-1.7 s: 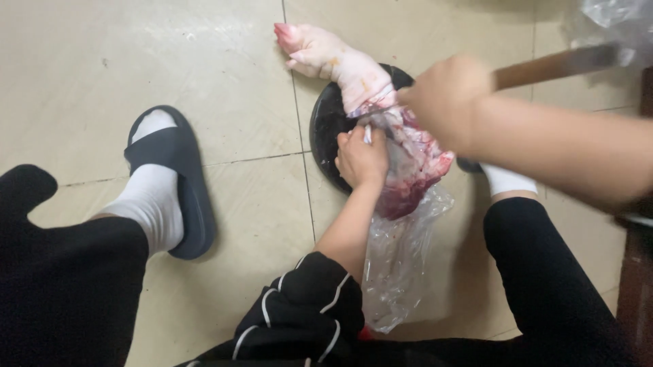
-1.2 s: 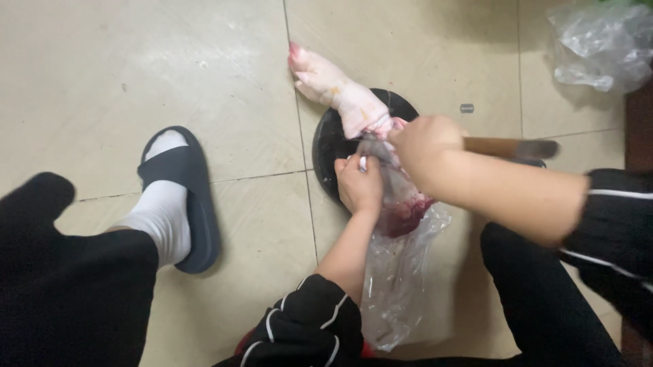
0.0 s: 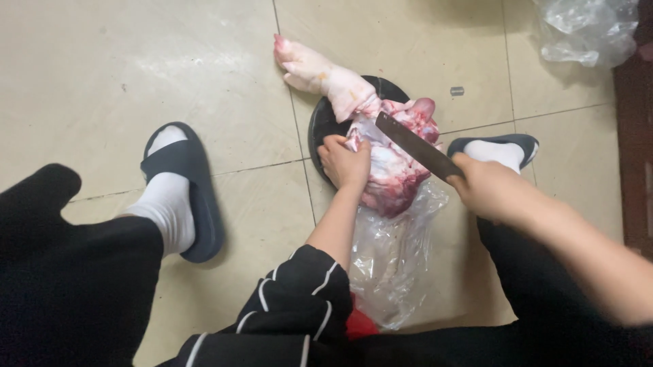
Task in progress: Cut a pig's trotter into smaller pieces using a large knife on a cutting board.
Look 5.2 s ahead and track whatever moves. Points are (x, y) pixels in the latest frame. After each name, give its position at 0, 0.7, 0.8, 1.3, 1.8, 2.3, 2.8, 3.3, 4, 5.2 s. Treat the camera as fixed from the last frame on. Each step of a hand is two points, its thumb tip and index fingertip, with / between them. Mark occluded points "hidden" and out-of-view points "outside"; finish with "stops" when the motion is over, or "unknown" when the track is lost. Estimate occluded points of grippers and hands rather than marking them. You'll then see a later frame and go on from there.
large knife with wooden handle: (439, 164) (456, 189) (449, 193) (447, 169) (447, 186) (482, 217) (456, 224) (436, 173) (437, 186) (437, 200)
raw pig's trotter: (371, 127) (376, 121) (375, 121) (371, 121) (373, 124) (375, 119) (376, 119) (373, 117) (374, 123) (386, 121)
left hand: (363, 146)/(344, 143) (378, 188)/(394, 153) (376, 182)/(391, 152) (383, 185)/(387, 152) (383, 190)/(388, 159) (371, 186)/(380, 158) (376, 179)/(394, 150) (379, 184)/(383, 157) (381, 191)/(388, 163) (394, 176)/(390, 170)
right hand: (452, 181)/(458, 176) (457, 201)/(456, 212) (451, 206)/(449, 212) (462, 181)/(458, 170) (465, 199)/(461, 189) (487, 238)/(495, 238) (457, 244)/(460, 246) (449, 190)/(446, 181) (459, 202)/(452, 196) (439, 216)/(442, 212)

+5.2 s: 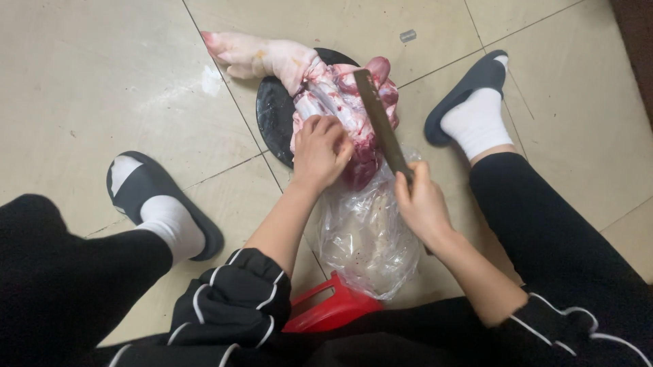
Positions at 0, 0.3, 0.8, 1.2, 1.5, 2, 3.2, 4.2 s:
large knife with wooden handle: (395, 159) (372, 145) (365, 146) (383, 171) (448, 221) (432, 203) (360, 145) (372, 151)
left hand: (348, 146)/(344, 141) (346, 142)/(342, 130) (345, 144)/(342, 132) (343, 149)/(339, 138) (347, 133)/(332, 134) (354, 154)/(368, 144) (355, 161)/(348, 163) (350, 163)/(335, 134)
right hand: (399, 175)/(404, 170) (379, 160)/(384, 159) (377, 164)/(378, 161) (405, 202)/(404, 197) (451, 246)/(462, 246) (431, 223)/(439, 234) (373, 162)/(372, 153) (379, 173)/(380, 172)

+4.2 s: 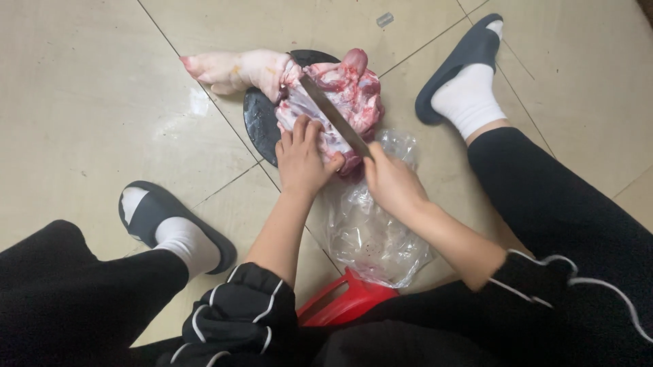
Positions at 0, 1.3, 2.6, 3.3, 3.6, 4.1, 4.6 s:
large knife with wooden handle: (356, 143) (350, 163) (368, 190) (421, 153) (364, 156) (356, 154) (426, 155)
left hand: (339, 158)/(320, 132) (329, 151)/(316, 143) (324, 155)/(313, 154) (358, 174)/(352, 159) (345, 175)/(341, 156) (342, 184)/(339, 165) (347, 169)/(345, 152)
right hand: (366, 163)/(368, 161) (376, 199)/(371, 191) (387, 219)/(385, 212) (422, 168)/(421, 154) (381, 166)/(374, 156) (375, 163)/(372, 158) (437, 169)/(440, 164)

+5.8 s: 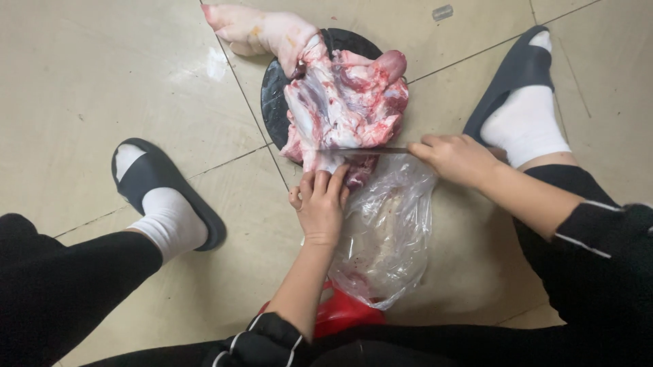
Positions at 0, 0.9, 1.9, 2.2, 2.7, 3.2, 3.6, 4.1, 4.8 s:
large knife with wooden handle: (392, 151) (404, 163) (362, 163) (346, 139) (409, 220) (374, 181) (350, 157) (372, 178) (357, 173)
left hand: (345, 186)/(344, 167) (344, 160)/(331, 169) (332, 146)/(327, 147) (335, 146)/(322, 140) (326, 152)/(321, 154) (324, 144)/(321, 116) (321, 147)/(318, 122) (326, 151)/(318, 129) (317, 153)/(309, 133)
right hand: (421, 157)/(409, 148) (433, 179)/(425, 169) (376, 190)/(375, 183) (362, 166)/(356, 148) (420, 248)/(423, 242) (384, 210)/(386, 205) (363, 198)/(364, 182) (401, 222)/(393, 209) (379, 216)/(377, 204)

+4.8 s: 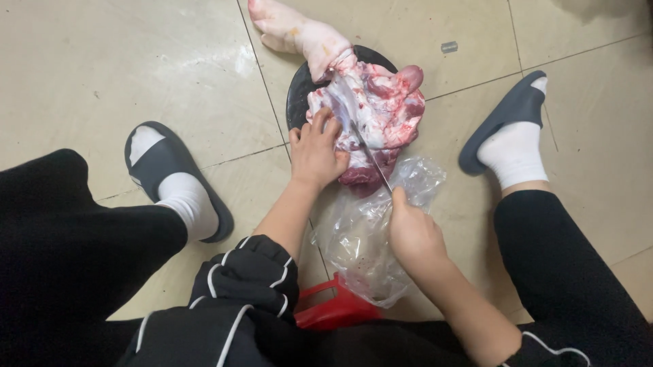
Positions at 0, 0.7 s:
large knife with wooden handle: (382, 176) (435, 220)
right hand: (401, 217)/(397, 206) (439, 248)/(444, 245)

